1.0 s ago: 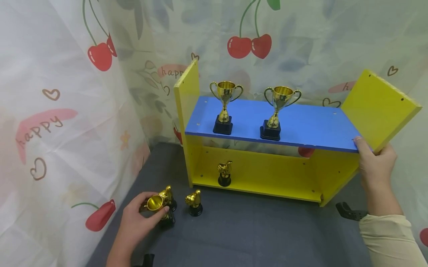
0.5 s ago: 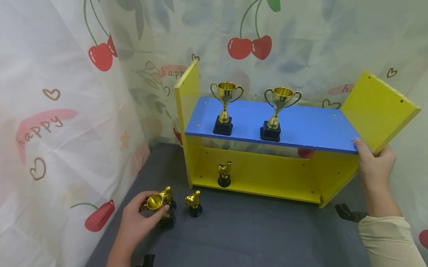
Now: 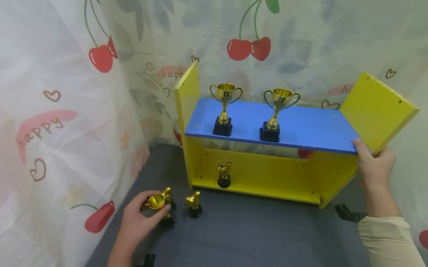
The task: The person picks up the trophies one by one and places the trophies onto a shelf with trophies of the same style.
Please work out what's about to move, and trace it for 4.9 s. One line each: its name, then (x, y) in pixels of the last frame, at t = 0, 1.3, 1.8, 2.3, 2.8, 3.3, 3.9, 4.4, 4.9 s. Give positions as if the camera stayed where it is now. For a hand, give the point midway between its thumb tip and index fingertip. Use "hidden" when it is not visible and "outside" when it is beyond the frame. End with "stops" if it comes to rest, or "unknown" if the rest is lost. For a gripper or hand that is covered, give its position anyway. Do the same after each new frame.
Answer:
gold two-handled cup trophy with black base: (159, 204) (162, 199) (163, 199) (164, 199) (166, 198) (167, 197) (168, 197) (170, 198) (172, 198)
left hand: (168, 197) (171, 192) (171, 192) (173, 192) (175, 192) (175, 190) (174, 190) (177, 191) (179, 191)

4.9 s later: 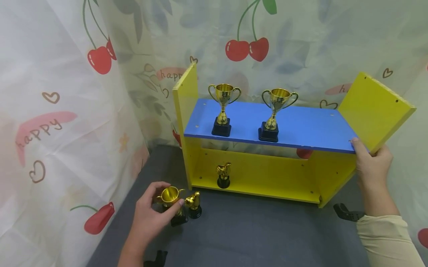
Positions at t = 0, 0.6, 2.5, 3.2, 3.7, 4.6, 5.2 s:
gold two-handled cup trophy with black base: (172, 199) (176, 199) (189, 198) (196, 198) (200, 198) (209, 196) (215, 197)
left hand: (179, 192) (183, 191) (196, 191) (203, 192) (207, 192) (216, 190) (221, 190)

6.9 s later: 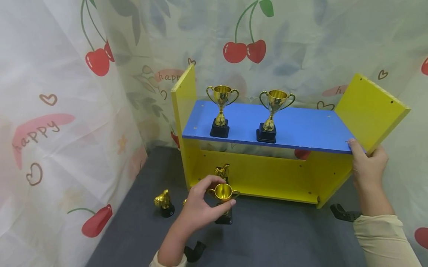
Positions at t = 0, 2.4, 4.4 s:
gold two-handled cup trophy with black base: (223, 197) (236, 195) (248, 192)
left hand: (230, 191) (242, 189) (256, 184)

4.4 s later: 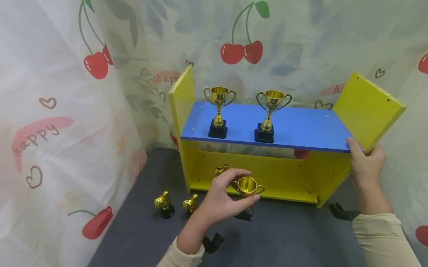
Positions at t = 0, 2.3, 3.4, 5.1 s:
gold two-handled cup trophy with black base: (247, 192) (269, 185) (284, 176) (318, 143)
left hand: (254, 184) (276, 179) (291, 171) (327, 140)

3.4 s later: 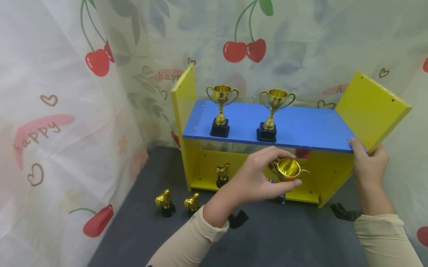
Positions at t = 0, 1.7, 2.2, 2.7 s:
gold two-handled cup trophy with black base: (287, 176) (323, 143) (330, 132) (336, 120)
left hand: (294, 171) (331, 140) (338, 129) (344, 117)

